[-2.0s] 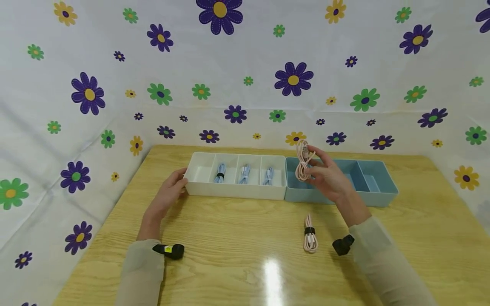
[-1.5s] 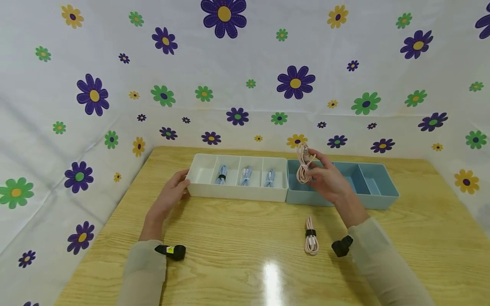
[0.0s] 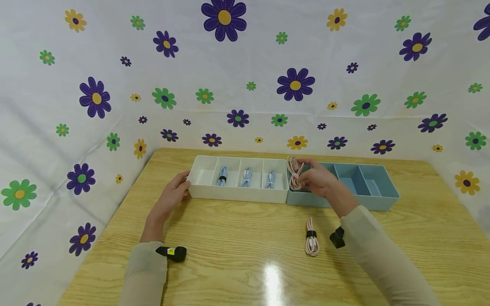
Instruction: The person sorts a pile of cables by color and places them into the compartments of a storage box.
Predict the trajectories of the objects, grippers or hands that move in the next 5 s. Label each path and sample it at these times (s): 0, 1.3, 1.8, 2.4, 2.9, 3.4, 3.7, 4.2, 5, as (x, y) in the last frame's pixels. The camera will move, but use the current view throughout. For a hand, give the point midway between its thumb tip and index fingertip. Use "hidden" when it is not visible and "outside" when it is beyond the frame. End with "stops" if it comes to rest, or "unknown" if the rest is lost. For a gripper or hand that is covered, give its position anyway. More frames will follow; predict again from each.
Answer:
right hand: (286, 169) (284, 160) (286, 162) (286, 161) (284, 162) (287, 160) (289, 159) (292, 159) (310, 169)

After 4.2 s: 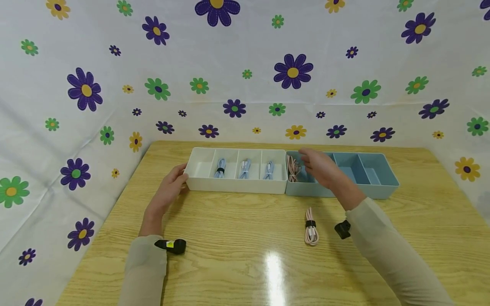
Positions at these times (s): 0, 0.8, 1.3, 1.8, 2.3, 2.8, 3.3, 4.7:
right hand: (290, 150) (308, 160) (312, 168) (316, 171) (314, 179) (309, 192) (305, 198) (292, 220)

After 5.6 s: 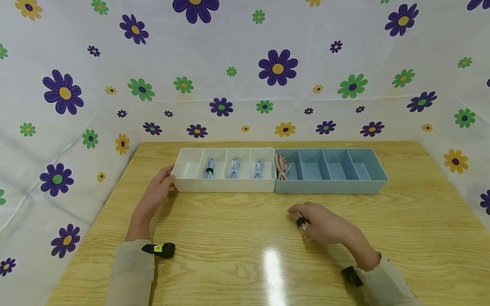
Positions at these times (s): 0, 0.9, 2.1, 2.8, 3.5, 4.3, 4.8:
pink cable with black strap: (302, 224) (303, 217) (305, 202) (307, 196) (315, 184) (323, 171) (318, 164)
right hand: (286, 216) (289, 210) (291, 196) (295, 190) (302, 179) (311, 167) (305, 158)

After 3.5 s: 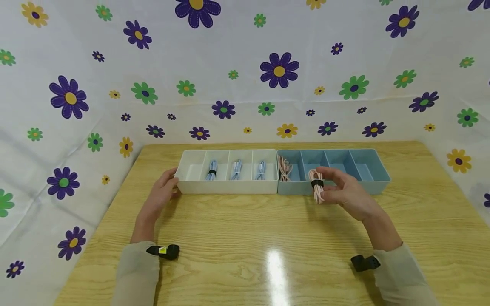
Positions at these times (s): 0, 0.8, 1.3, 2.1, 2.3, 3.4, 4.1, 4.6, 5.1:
pink cable with black strap: (317, 185) (325, 172) (321, 165) (311, 162) (313, 160) (308, 168) (308, 171) stops
right hand: (304, 180) (313, 168) (307, 160) (301, 158) (301, 156) (296, 152) stops

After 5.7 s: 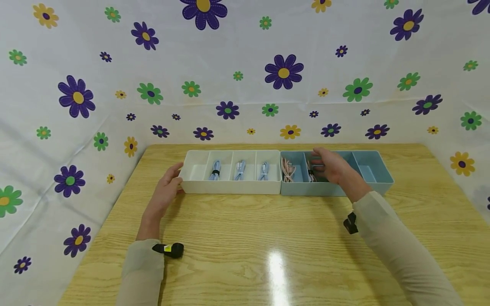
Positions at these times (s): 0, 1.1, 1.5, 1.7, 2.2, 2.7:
right hand: (300, 152) (300, 152) (303, 152) (305, 152) (309, 153) (315, 158)

